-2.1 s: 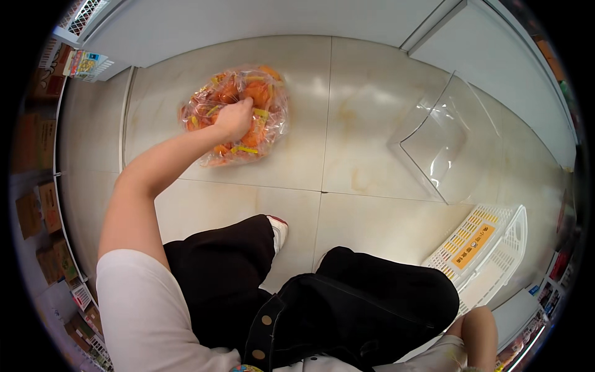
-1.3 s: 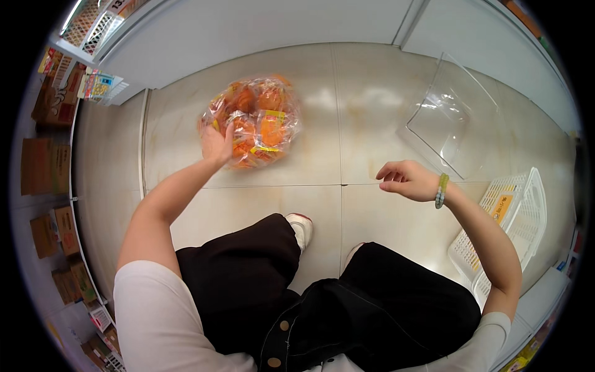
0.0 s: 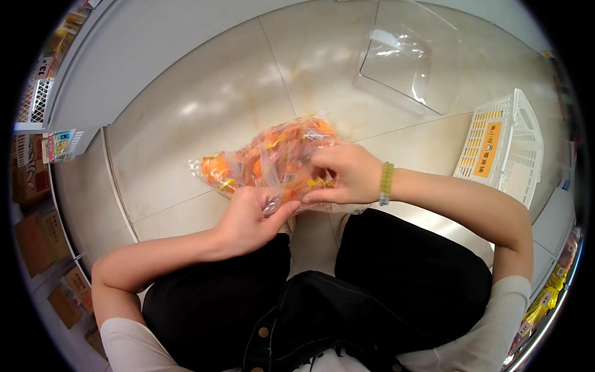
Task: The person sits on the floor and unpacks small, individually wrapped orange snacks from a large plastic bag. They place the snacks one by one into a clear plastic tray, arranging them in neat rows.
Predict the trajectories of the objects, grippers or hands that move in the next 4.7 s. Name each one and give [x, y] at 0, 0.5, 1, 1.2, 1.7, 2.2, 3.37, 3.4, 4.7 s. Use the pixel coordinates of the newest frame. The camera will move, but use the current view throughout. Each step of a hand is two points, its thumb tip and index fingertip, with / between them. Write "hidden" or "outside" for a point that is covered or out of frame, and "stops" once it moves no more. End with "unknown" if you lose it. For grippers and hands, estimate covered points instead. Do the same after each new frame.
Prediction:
large clear plastic bag of orange snacks: [277, 162] [298, 166] [289, 158] [290, 158] [289, 164] [300, 160] [299, 161] [301, 161] [282, 125]
left hand: [297, 206]/[277, 219] [311, 216]/[283, 227] [261, 177]/[241, 196] [270, 183]/[252, 200] [272, 207]/[251, 221] [292, 196]/[322, 182] [276, 225]/[273, 219] [275, 234]/[273, 227] [161, 164]/[149, 167]
right hand: [312, 199]/[325, 180] [334, 132]/[336, 131] [336, 204]/[301, 178] [316, 201]/[276, 182] [329, 221]/[320, 213] [342, 194]/[348, 190] [345, 226]/[342, 214] [344, 228]/[341, 215] [345, 110]/[350, 107]

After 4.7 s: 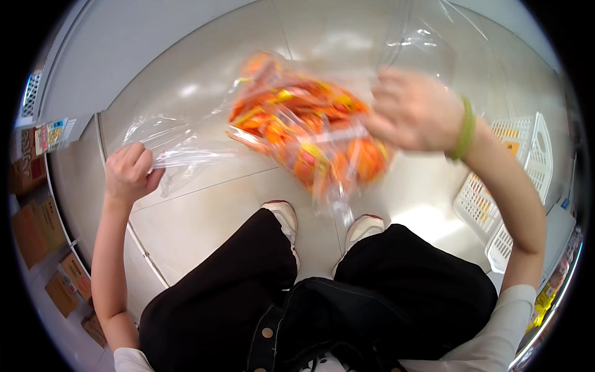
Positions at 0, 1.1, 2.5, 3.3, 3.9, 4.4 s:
large clear plastic bag of orange snacks: [305, 128] [258, 75] stops
clear plastic tray: hidden [421, 63] [374, 119] stops
orange snack packet: hidden [236, 104] [138, 155] [98, 195] [100, 195] [393, 266]
left hand: [159, 161]/[144, 166] [267, 122]/[248, 97] [224, 191]/[197, 96] [200, 158]/[207, 129] [203, 161]/[204, 127] [162, 184]/[185, 156]
right hand: [381, 122]/[389, 120] [383, 95]/[389, 95] [289, 145]/[315, 140] [258, 180]/[259, 152] [260, 175]/[262, 164] [341, 248]/[333, 301]

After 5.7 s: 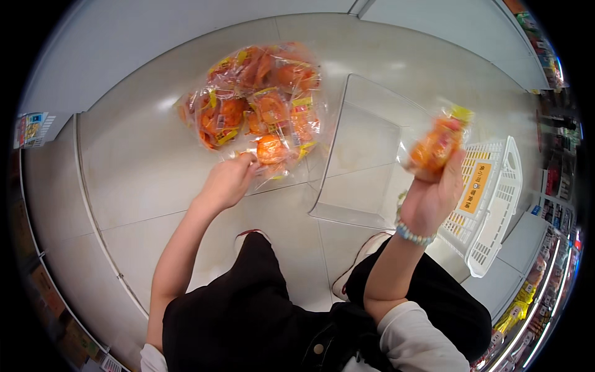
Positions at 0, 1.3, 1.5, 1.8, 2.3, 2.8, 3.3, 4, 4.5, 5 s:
orange snack packet: [437, 144] [362, 103] [356, 103] stops
orange snack packet: [247, 160] [230, 125] [226, 121] [255, 129] [306, 156] [372, 119] [354, 113] [347, 115] [345, 102] [348, 116]
left hand: [252, 165]/[250, 158] [215, 129]/[218, 125] [210, 126]/[216, 120] [250, 138]/[239, 112] [284, 163]/[275, 151] [270, 149]/[269, 135] [257, 148]/[248, 130] [257, 141]/[247, 120] [257, 142]/[248, 120] [259, 136]/[242, 121]
right hand: [464, 152]/[447, 129] [350, 113]/[364, 112] [348, 115]/[370, 111] [358, 134]/[374, 122] [319, 165]/[326, 142] [365, 126]/[376, 117] [338, 121]/[370, 110] [335, 123]/[356, 112] [337, 111]/[359, 106] [330, 138]/[349, 106]

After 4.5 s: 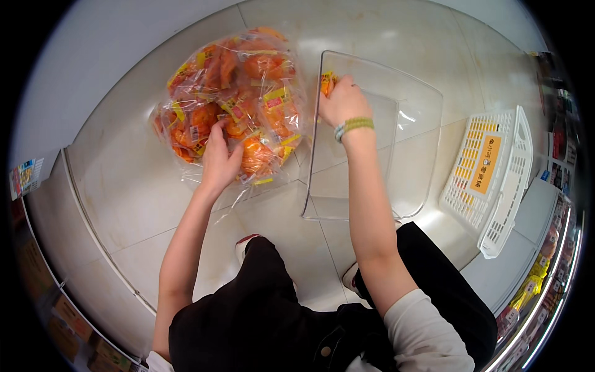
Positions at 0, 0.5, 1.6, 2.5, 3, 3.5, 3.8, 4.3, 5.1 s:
clear plastic tray: [376, 139] [376, 139] [372, 135] [366, 136] [363, 141] stops
orange snack packet: [328, 85] [333, 100] [335, 94] hidden hidden [325, 104] [325, 104] [318, 98] [333, 101]
orange snack packet: [256, 155] [256, 155] [257, 163] [396, 126] [358, 97] [329, 113] [337, 107] [332, 104] [326, 103]
left hand: [238, 145]/[225, 122] [239, 138]/[219, 124] [243, 158]/[222, 140] [344, 100]/[342, 105] [324, 102]/[326, 102] [335, 145]/[313, 146] [323, 122]/[301, 126] [313, 107]/[310, 107] [440, 91]/[433, 26]
right hand: [320, 96]/[346, 87] [316, 129]/[334, 88] [316, 128]/[344, 91] [328, 134]/[320, 107] [368, 132]/[356, 94] [333, 98]/[338, 93] [329, 111]/[349, 96] [321, 125]/[336, 95] [312, 120]/[352, 88]

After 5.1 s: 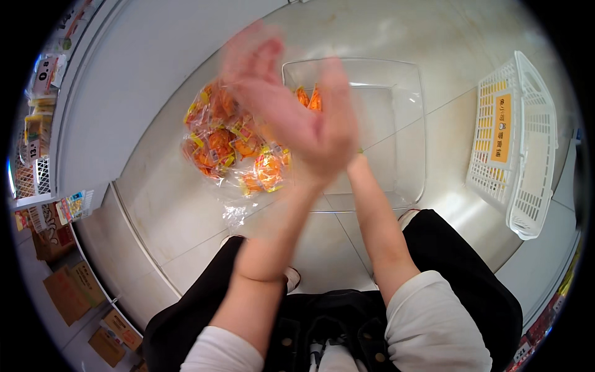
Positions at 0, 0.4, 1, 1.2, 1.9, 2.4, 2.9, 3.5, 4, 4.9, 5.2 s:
orange snack packet: hidden [273, 168] [277, 167] [275, 170] [236, 106] [289, 98] [373, 101] [331, 116] [319, 119] stops
orange snack packet: hidden hidden hidden [267, 192] [217, 148] [299, 150] [297, 103] [300, 89] [311, 93] [341, 64] [369, 65]
left hand: [325, 67]/[263, 37] [241, 133]/[240, 127] [275, 195]/[257, 161] [281, 188]/[279, 168] [242, 103]/[240, 80] [297, 142]/[310, 90] [294, 114]/[297, 78] [294, 96]/[294, 68] [302, 104]/[309, 71] [316, 67]/[324, 77] [308, 89]/[303, 105]
right hand: [312, 126]/[337, 89] [310, 130]/[322, 98] [318, 141]/[337, 92] [327, 148]/[340, 98] [295, 106]/[305, 73] [327, 83]/[335, 77] [388, 92]/[393, 96] [322, 127]/[343, 97] [341, 124]/[358, 76] [357, 77]/[352, 75] [355, 74]/[363, 74]

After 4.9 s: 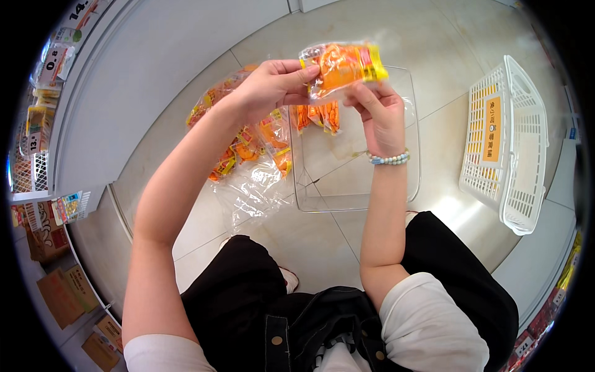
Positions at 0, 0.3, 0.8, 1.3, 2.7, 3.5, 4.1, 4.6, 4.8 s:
orange snack packet: [342, 68] [367, 70] [342, 111] [343, 110] [341, 108] [340, 112] hidden hidden hidden
pair of orange snack packets: hidden hidden hidden [257, 140] [260, 156] [255, 111] [295, 93] [310, 104] [312, 85]
left hand: [317, 71]/[324, 81] [308, 92]/[303, 108] [259, 149]/[250, 139] [268, 137]/[260, 110] [259, 159]/[252, 162] [240, 120]/[237, 113] [274, 80]/[276, 84] [310, 55]/[321, 49] [294, 51]/[289, 18]
right hand: [356, 81]/[351, 79] [353, 79]/[360, 79] [337, 135]/[348, 112] [332, 134]/[353, 98] [336, 127]/[347, 99] [268, 126]/[274, 102] [313, 95]/[310, 70] [305, 104]/[314, 79] [321, 93]/[332, 72]

